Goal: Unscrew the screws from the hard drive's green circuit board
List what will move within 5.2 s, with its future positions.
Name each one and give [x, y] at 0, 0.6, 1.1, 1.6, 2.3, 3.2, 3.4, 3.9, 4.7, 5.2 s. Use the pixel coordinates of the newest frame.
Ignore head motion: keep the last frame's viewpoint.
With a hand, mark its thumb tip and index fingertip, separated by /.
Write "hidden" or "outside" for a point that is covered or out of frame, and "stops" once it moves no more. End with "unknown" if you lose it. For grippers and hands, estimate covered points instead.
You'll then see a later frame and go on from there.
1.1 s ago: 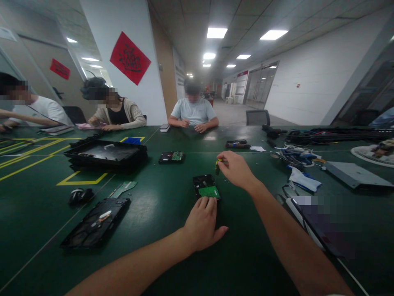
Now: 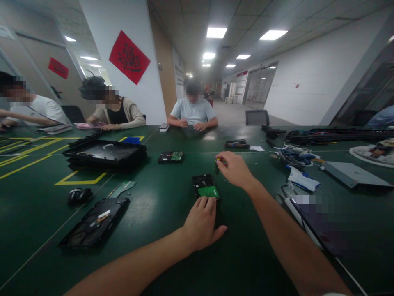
left hand: [228, 226]/[219, 200] [228, 227]/[219, 199] [228, 226]/[218, 199] [228, 226]/[218, 199] [228, 227]/[218, 199] [228, 227]/[219, 199] [228, 227]/[219, 199] [228, 227]/[220, 199] [210, 199]/[213, 194] [209, 198]/[205, 186]

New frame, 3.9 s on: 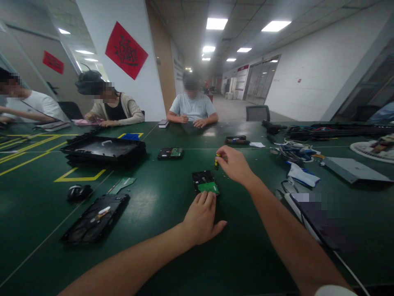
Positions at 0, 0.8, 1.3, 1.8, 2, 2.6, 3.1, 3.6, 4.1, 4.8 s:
left hand: [227, 222]/[220, 195] [210, 195]/[212, 190] [208, 194]/[205, 182] stops

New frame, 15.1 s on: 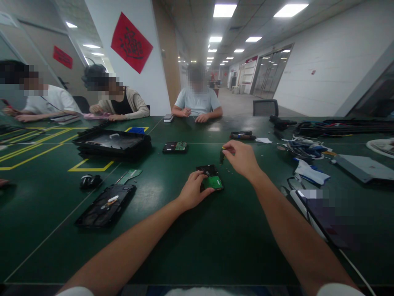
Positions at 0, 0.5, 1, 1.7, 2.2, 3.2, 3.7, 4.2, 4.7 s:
right hand: [224, 151]/[223, 149] [224, 151]/[222, 149] [222, 152]/[223, 149] [220, 150]/[221, 155] [220, 151]/[224, 156] [221, 148]/[217, 151] [220, 149]/[220, 155] stops

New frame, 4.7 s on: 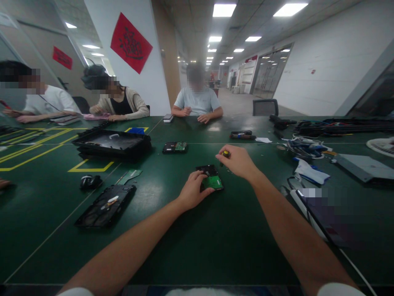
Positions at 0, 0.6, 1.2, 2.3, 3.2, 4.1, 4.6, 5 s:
yellow and black screwdriver: [225, 155] [226, 154] [236, 159] [250, 180] [253, 184] hidden hidden hidden
left hand: [212, 190]/[209, 176] [213, 190]/[209, 176] [212, 189]/[209, 176] [216, 192]/[212, 175] [220, 193]/[210, 172] [222, 191]/[214, 175] [233, 192]/[224, 176] [233, 190]/[225, 176]
right hand: [217, 154]/[220, 156] [221, 157]/[222, 151] [233, 162]/[233, 165] [234, 172]/[234, 172] [235, 174]/[235, 173] [231, 170]/[230, 169] [226, 169]/[226, 168] [228, 168]/[228, 169]

